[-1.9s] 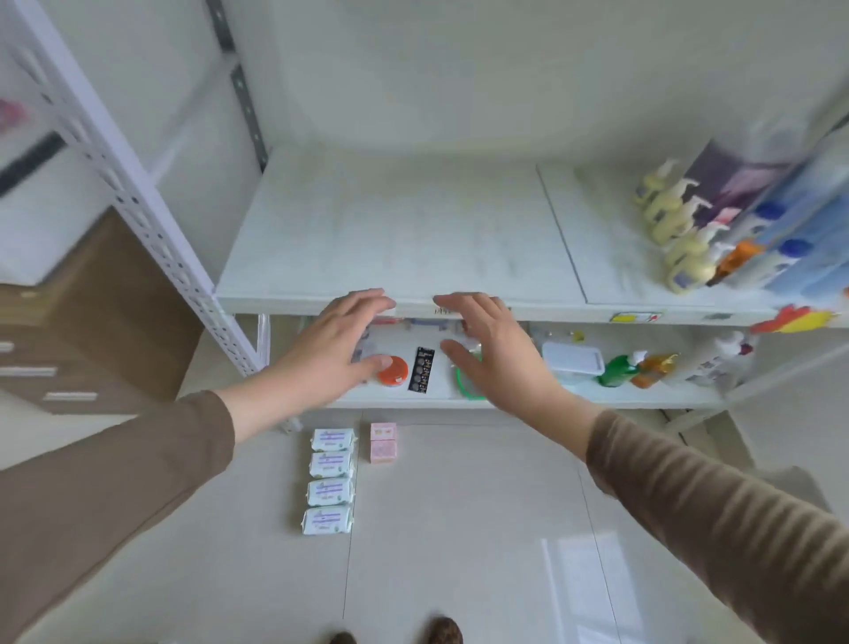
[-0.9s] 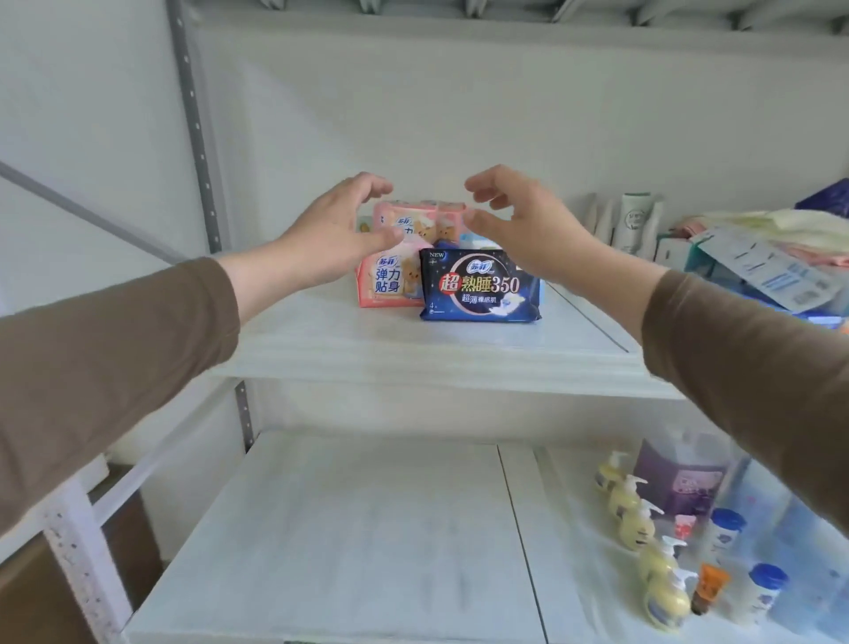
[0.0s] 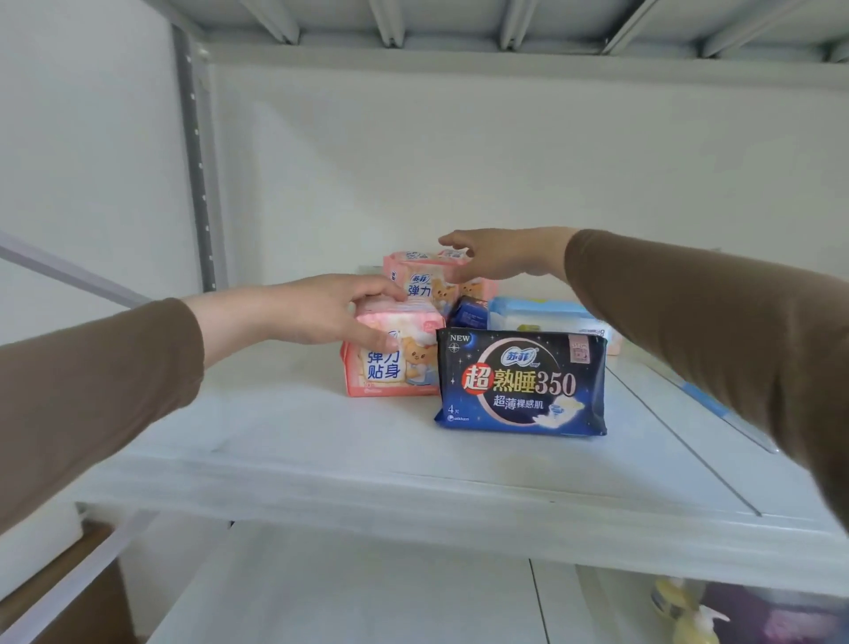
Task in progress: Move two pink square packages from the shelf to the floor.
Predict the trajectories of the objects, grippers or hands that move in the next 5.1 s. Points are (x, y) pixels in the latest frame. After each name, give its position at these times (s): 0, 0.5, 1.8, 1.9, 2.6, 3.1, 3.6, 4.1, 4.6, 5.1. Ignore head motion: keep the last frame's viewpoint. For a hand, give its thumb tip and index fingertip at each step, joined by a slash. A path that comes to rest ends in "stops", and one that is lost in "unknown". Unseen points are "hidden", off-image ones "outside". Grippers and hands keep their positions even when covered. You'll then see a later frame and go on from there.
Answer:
pink square pad package with bear: (393, 349) (375, 347) (276, 434) (249, 486) outside outside outside outside outside outside
pink square pad package with bear: (435, 279) (435, 286) (452, 266) (465, 295) outside outside outside outside outside outside
left hand: (395, 345)/(408, 299) (367, 350)/(382, 298) (261, 411)/(294, 318) (234, 465)/(286, 343) outside outside outside outside outside outside
right hand: (444, 277)/(442, 240) (428, 291)/(431, 243) (448, 269)/(489, 220) (462, 299)/(512, 234) outside outside outside outside outside outside

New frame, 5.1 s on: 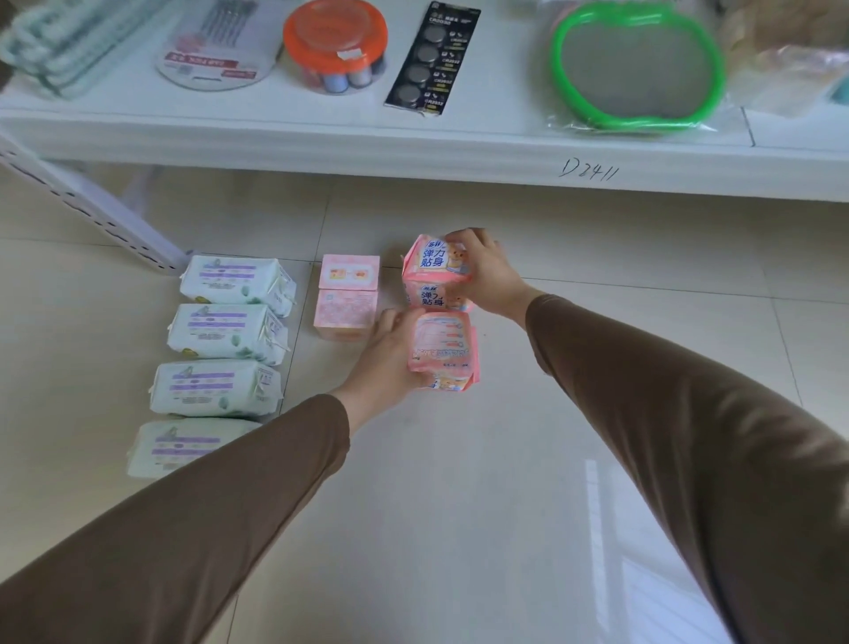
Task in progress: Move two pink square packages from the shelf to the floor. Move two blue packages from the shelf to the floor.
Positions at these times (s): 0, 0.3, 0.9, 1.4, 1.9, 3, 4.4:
pink square pad package with bear: (443, 351) (446, 348) (438, 350) (431, 353) (429, 312) stops
pink square pad package with bear: (438, 272) (434, 273) (429, 274) (431, 273) (434, 251) stops
left hand: (429, 378)/(428, 310) (422, 370)/(415, 301) (413, 362)/(410, 305) (418, 367)/(407, 288) (407, 373)/(395, 265) unknown
right hand: (448, 288)/(448, 241) (441, 296)/(441, 246) (435, 300)/(435, 252) (439, 297)/(437, 252) (459, 306)/(464, 251) unknown

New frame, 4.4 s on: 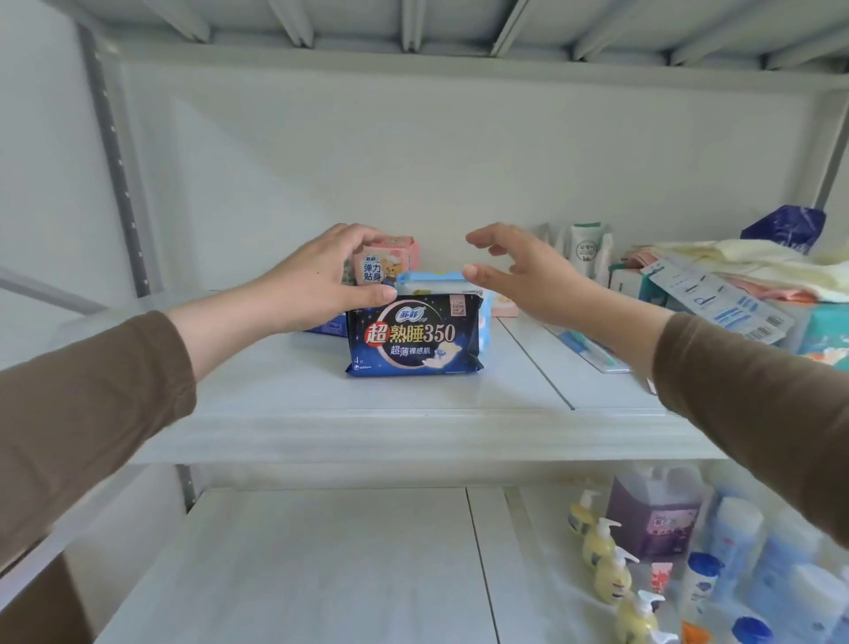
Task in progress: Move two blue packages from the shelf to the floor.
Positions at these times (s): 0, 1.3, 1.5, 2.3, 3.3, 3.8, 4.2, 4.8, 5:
light blue pad package: (431, 276) (438, 277) (423, 302) (431, 275) (424, 407) outside outside outside outside
light blue pad package: (448, 289) (451, 316) (479, 318) (517, 303) (657, 484) outside outside outside outside
left hand: (394, 291)/(387, 236) (427, 269)/(423, 271) (432, 274)/(422, 260) (417, 264)/(412, 248) (396, 405)/(380, 355) outside outside outside outside
right hand: (466, 268)/(468, 242) (470, 309)/(467, 290) (501, 307)/(487, 291) (538, 293)/(531, 279) (705, 498)/(702, 443) outside outside outside outside

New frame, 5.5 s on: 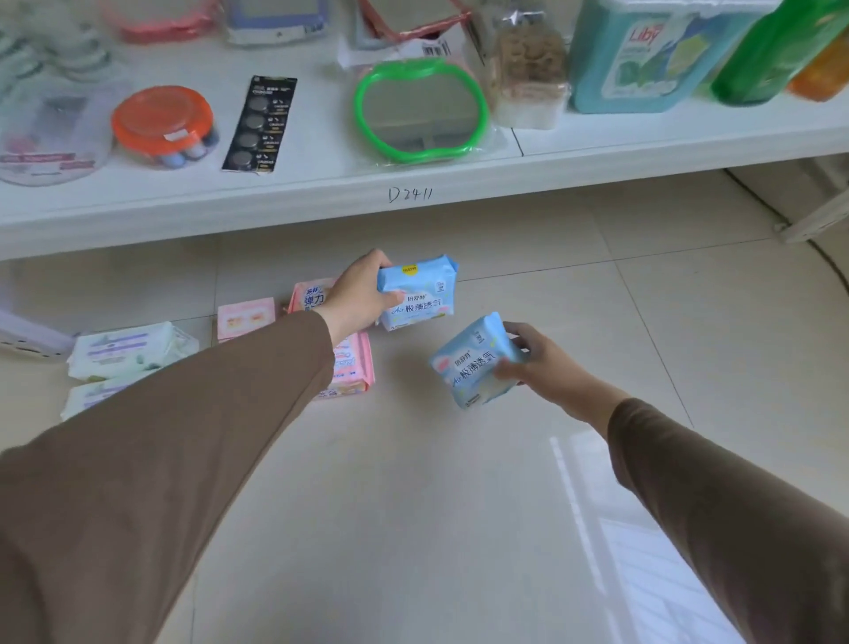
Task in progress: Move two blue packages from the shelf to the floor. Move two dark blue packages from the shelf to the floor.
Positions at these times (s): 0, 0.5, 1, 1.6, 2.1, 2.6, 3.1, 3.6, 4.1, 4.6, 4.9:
light blue pad package: (417, 293) (420, 285) (413, 293) (410, 286) (410, 285) (409, 286) (407, 279) stops
light blue pad package: (476, 360) (427, 331) (418, 331) (412, 323) (413, 324) (412, 324) (412, 315) stops
left hand: (401, 293)/(389, 277) (399, 290)/(392, 276) (413, 325)/(392, 271) (394, 340)/(393, 267) (396, 342)/(395, 265) (397, 344)/(395, 265) (395, 354)/(393, 273) (322, 402)/(323, 242) unknown
right hand: (500, 367)/(497, 333) (448, 353)/(450, 327) (427, 350)/(453, 295) (425, 340)/(441, 273) (424, 342)/(444, 270) (418, 343)/(441, 272) (424, 351)/(441, 275) (469, 346)/(489, 209) unknown

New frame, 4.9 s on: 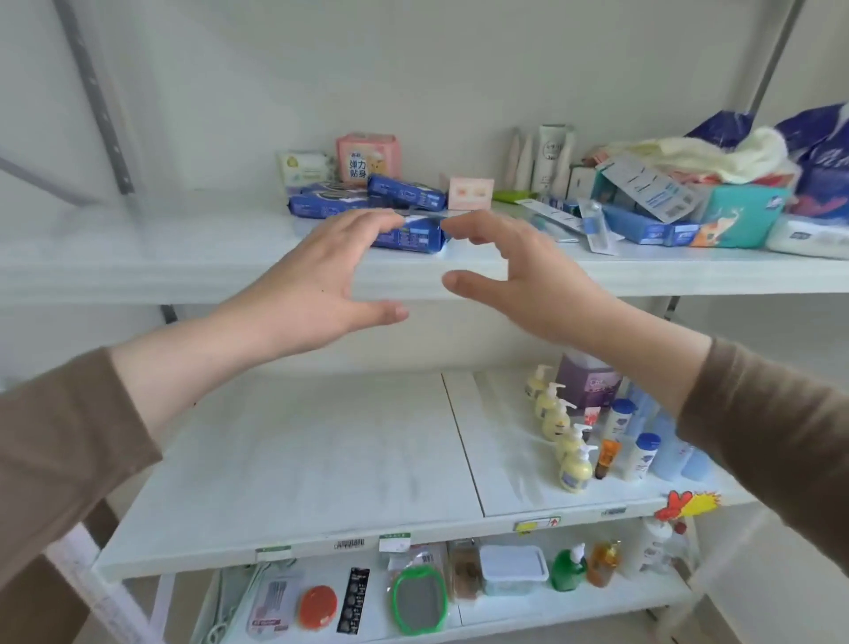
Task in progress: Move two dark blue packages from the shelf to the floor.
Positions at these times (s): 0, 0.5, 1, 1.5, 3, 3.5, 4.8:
dark blue 350 pad package: (405, 234) (405, 234) (391, 226) (391, 210) (478, 349) (455, 634) outside
dark blue 350 pad package: (328, 202) (328, 202) (341, 208) (325, 206) (363, 274) (375, 576) outside
left hand: (409, 308)/(405, 213) (344, 156)/(338, 137) (339, 193)/(321, 175) (334, 210)/(321, 183) (342, 285)/(317, 241) (353, 611)/(341, 567) outside
right hand: (447, 272)/(446, 229) (415, 190)/(430, 204) (398, 223)/(408, 197) (408, 232)/(411, 193) (521, 354)/(514, 327) outside/(492, 607) outside

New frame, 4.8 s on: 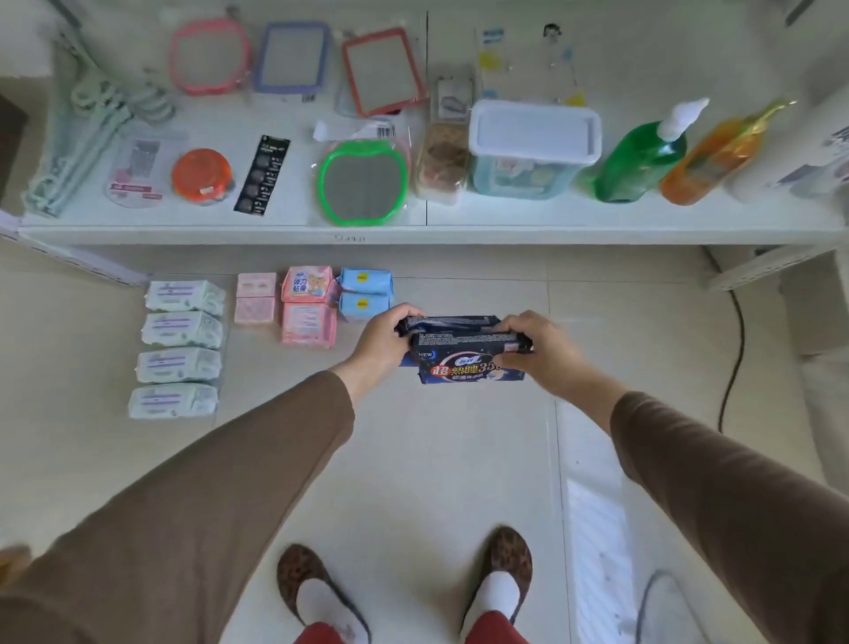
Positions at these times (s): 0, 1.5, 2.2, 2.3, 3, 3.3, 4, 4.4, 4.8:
dark blue 350 pad package: (470, 359) (439, 316) (435, 311) stops
dark blue 350 pad package: (447, 327) (441, 295) (438, 292) stops
left hand: (413, 344)/(423, 326) (417, 319)/(421, 289) (414, 313)/(416, 287) (414, 311)/(415, 286) (414, 313)/(414, 286) (412, 318)/(412, 276) stops
right hand: (502, 361)/(493, 337) (453, 320)/(470, 273) (449, 320)/(452, 291) (449, 319)/(451, 289) (447, 321)/(450, 291) (446, 320)/(455, 279) (445, 309)/(454, 276) (457, 288)/(451, 286) (458, 286)/(455, 280)

